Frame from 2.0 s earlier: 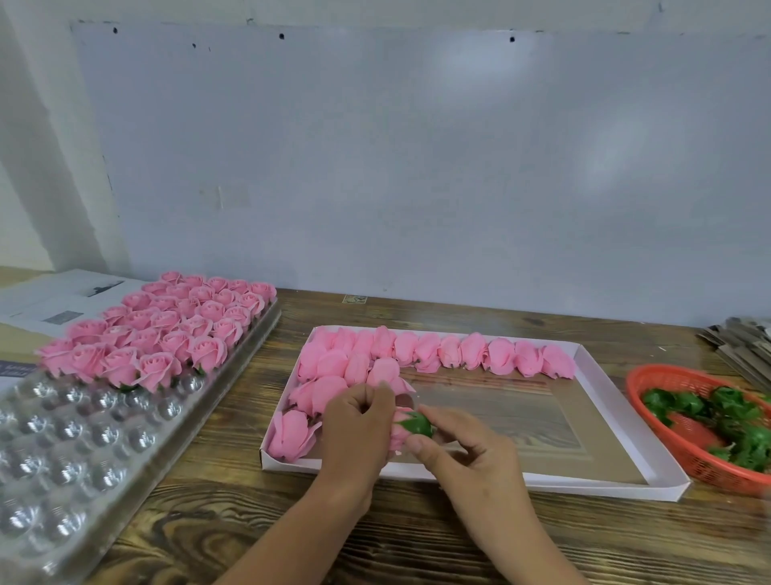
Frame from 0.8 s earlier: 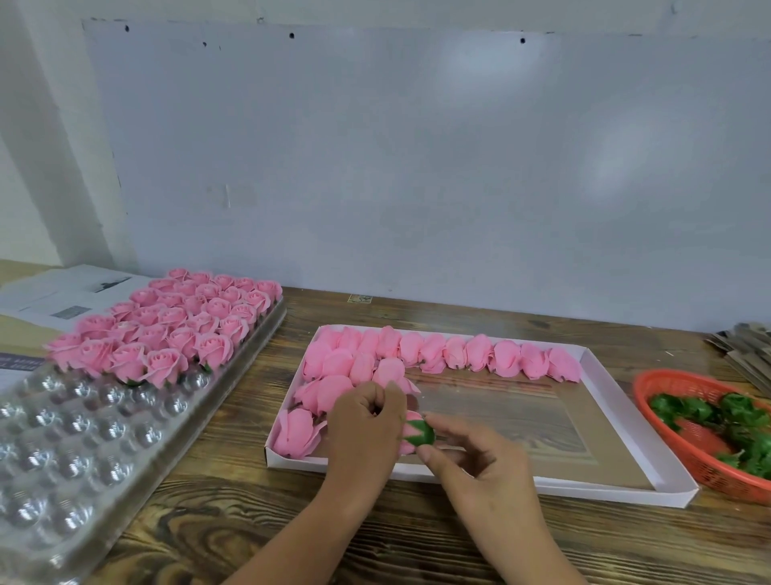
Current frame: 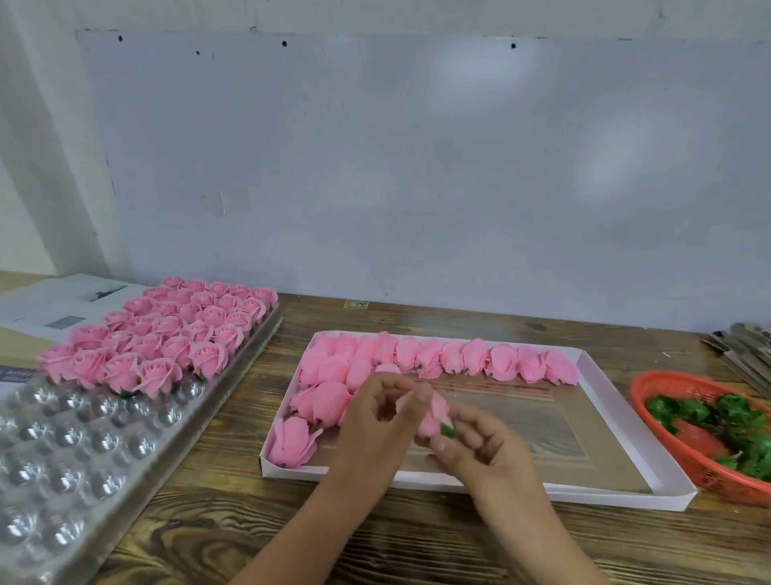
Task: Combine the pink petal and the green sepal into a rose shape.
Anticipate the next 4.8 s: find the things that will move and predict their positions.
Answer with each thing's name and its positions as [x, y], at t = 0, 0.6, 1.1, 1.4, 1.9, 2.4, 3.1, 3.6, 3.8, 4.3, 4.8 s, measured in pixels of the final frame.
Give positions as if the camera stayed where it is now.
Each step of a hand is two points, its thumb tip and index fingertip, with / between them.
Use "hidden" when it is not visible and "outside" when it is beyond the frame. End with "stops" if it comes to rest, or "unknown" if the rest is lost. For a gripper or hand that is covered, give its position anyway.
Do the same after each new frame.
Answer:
pink rose with green sepal: [429, 415] [427, 424] [437, 428] [425, 437] [440, 439] [439, 425] [444, 435] [428, 444] [440, 435] [436, 406] [212, 359]
left hand: [434, 388]/[425, 394] [463, 417]/[458, 388] [479, 459]/[465, 387] [466, 429]/[482, 427] [455, 406]/[460, 391] [464, 428]/[472, 407] [477, 461]/[476, 412] [470, 443]/[483, 433] [476, 460]/[468, 402] [448, 429]/[450, 396] [227, 381]/[223, 361]
right hand: [425, 451]/[426, 415] [418, 465]/[413, 429] [423, 465]/[423, 425] [422, 470]/[420, 429] [416, 464]/[437, 429] [420, 467]/[409, 438] [428, 468]/[428, 423] [420, 476]/[428, 437] [427, 467]/[433, 437] [427, 448]/[446, 416] [460, 432]/[462, 412]

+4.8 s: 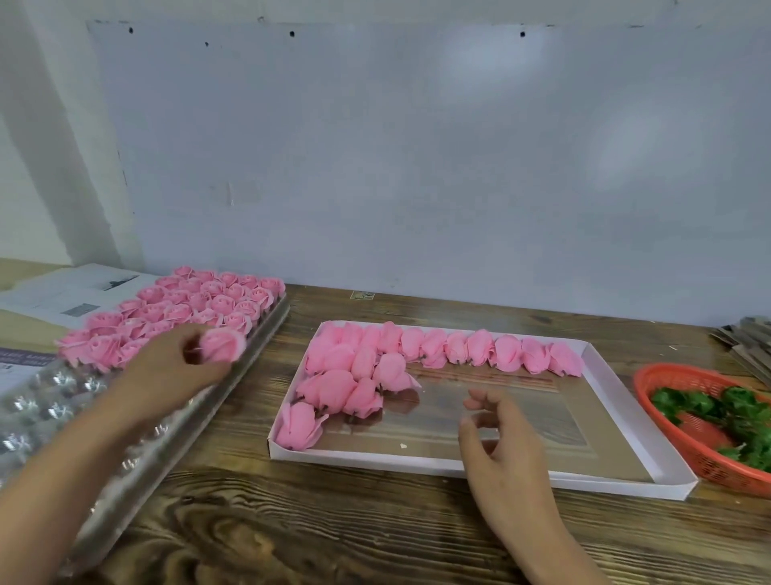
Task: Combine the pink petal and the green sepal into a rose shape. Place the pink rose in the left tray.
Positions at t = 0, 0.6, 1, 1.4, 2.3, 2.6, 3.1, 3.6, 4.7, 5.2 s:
pink rose with green sepal: [222, 345] [191, 358] [203, 364] stops
pink rose petal head: [393, 373] [393, 373] [393, 373] [393, 373] [393, 373] [393, 373] [381, 363] [388, 362] [434, 386] [434, 411]
left hand: [236, 367]/[232, 347] [196, 376]/[198, 354] [187, 375]/[199, 366] [187, 368]/[204, 361] [370, 467]/[367, 465] [365, 464]/[359, 474] [364, 464]/[359, 476] [365, 468]/[361, 475] [469, 387]/[470, 394] [473, 417]/[468, 399]
right hand: [463, 419]/[464, 399] [467, 423]/[466, 399] [469, 425]/[467, 397] [470, 424]/[468, 395] [451, 436]/[436, 425] [415, 412]/[401, 404] [380, 372]/[390, 382] [395, 370]/[404, 383] [441, 399]/[414, 392] [439, 419]/[411, 416]

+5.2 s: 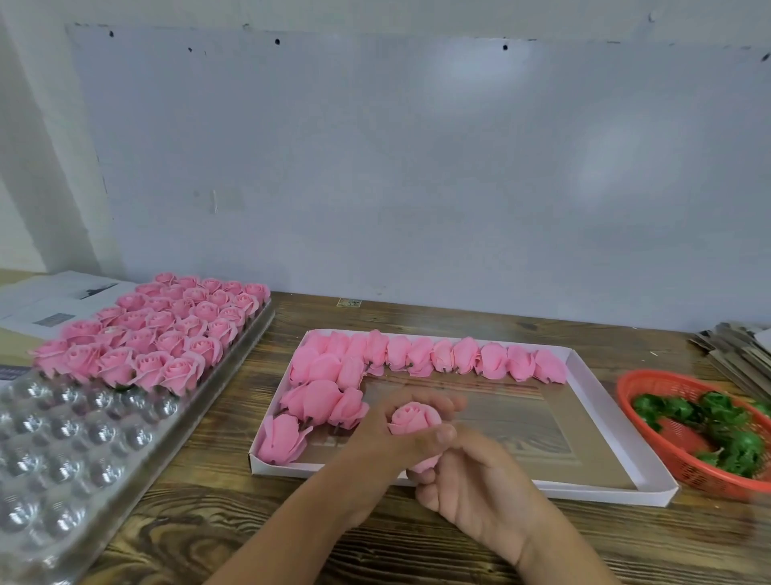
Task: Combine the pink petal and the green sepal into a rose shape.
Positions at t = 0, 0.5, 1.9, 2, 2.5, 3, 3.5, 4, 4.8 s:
pink rose petal head: [416, 428] [407, 426] [433, 420] [434, 421] [428, 425] [433, 423] [429, 419] stops
left hand: [458, 429]/[454, 410] [455, 418]/[436, 426] [446, 432]/[439, 398] [446, 436]/[438, 397] [443, 437]/[434, 397] [437, 431]/[435, 401] [426, 423]/[427, 396] [428, 422]/[427, 398] [427, 418]/[422, 392]
right hand: [424, 432]/[396, 429] [418, 417]/[384, 416] [437, 394]/[408, 428] [440, 396]/[403, 422] [436, 414]/[423, 402] [444, 409]/[425, 401] [487, 386]/[474, 381] [632, 412]/[617, 412] [690, 417]/[666, 408]

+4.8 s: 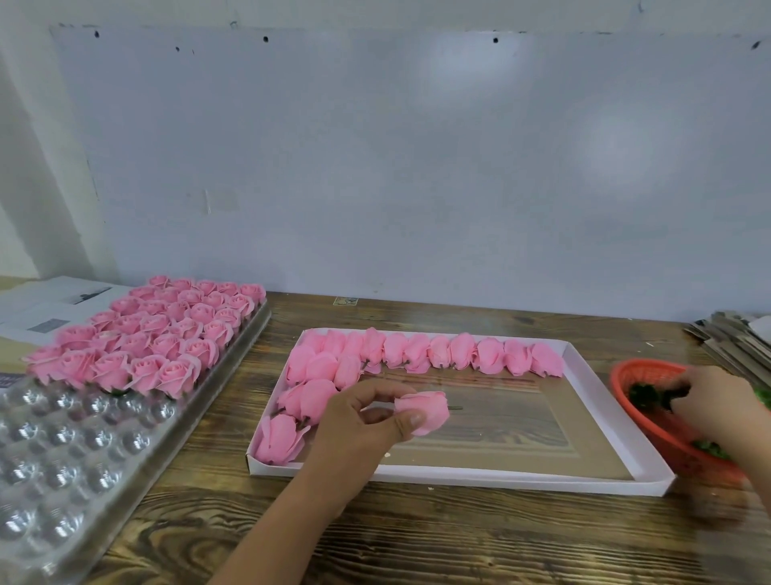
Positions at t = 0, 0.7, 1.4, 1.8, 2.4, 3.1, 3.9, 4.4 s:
green sepal: hidden hidden hidden [505, 399] [464, 414] [460, 414] [441, 397] [438, 400]
right hand: [686, 406]/[662, 398] [665, 396]/[701, 421] [688, 364]/[685, 388] [493, 379]/[477, 380] [468, 359]/[429, 382] [448, 418]/[441, 368] [439, 417]/[439, 381] [443, 407]/[437, 378]

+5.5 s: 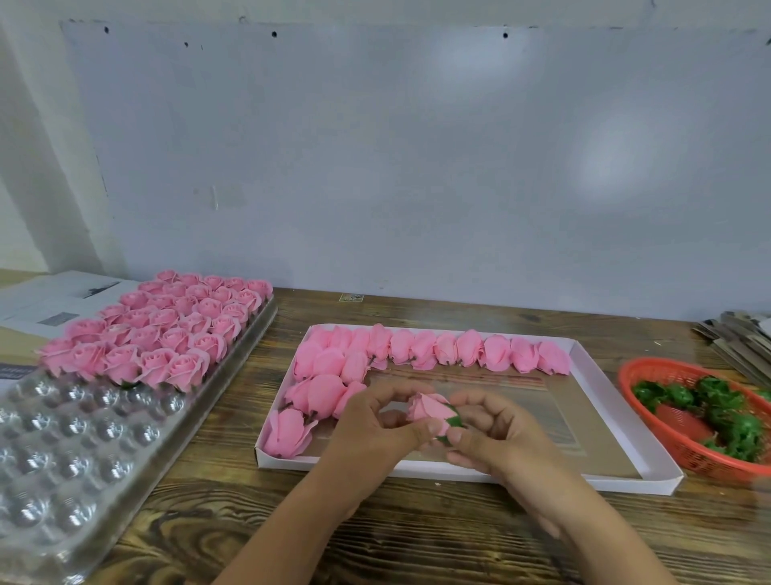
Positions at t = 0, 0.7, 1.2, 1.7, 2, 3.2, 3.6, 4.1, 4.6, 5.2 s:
pink rose petal head: [430, 413] [438, 413] [431, 436] [436, 418] [428, 423] [424, 432] [426, 428] [418, 428] [438, 404] [432, 393]
green sepal: [453, 426] [436, 440] hidden hidden hidden hidden hidden hidden hidden hidden
left hand: [444, 423]/[439, 390] [439, 412]/[443, 400] [444, 398]/[450, 390] [462, 422]/[455, 374] [453, 439]/[457, 407] [451, 403]/[459, 384] [471, 455]/[461, 397] [458, 429]/[463, 402] [453, 430]/[447, 387] [449, 414]/[428, 360]
right hand: [445, 440]/[441, 407] [440, 437]/[423, 406] [415, 465]/[403, 427] [418, 459]/[426, 413] [424, 454]/[415, 425] [416, 463]/[411, 444] [427, 453]/[407, 431] [418, 459]/[418, 454] [429, 437]/[422, 408] [446, 417]/[433, 394]

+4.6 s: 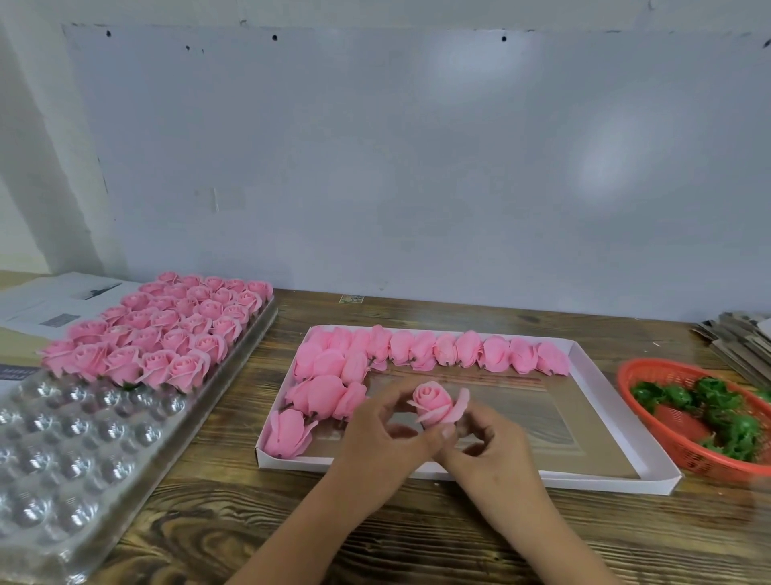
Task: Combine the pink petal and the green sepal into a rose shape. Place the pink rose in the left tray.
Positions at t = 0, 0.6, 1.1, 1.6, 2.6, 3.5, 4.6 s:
pink rose petal head: [437, 404] [431, 394] [430, 399] [250, 362] [161, 390] [170, 400] [172, 400]
green sepal: hidden hidden hidden [275, 382] [172, 410] hidden hidden
left hand: [452, 430]/[445, 388] [448, 414]/[427, 361] [444, 420]/[440, 380] [274, 387]/[266, 355] [163, 411]/[163, 396] [154, 402]/[183, 401] [175, 402]/[204, 385]
right hand: [428, 437]/[421, 408] [445, 417]/[432, 395] [439, 428]/[432, 401] [448, 424]/[440, 394] [448, 426]/[440, 393] [446, 429]/[438, 395] [446, 429]/[435, 397]

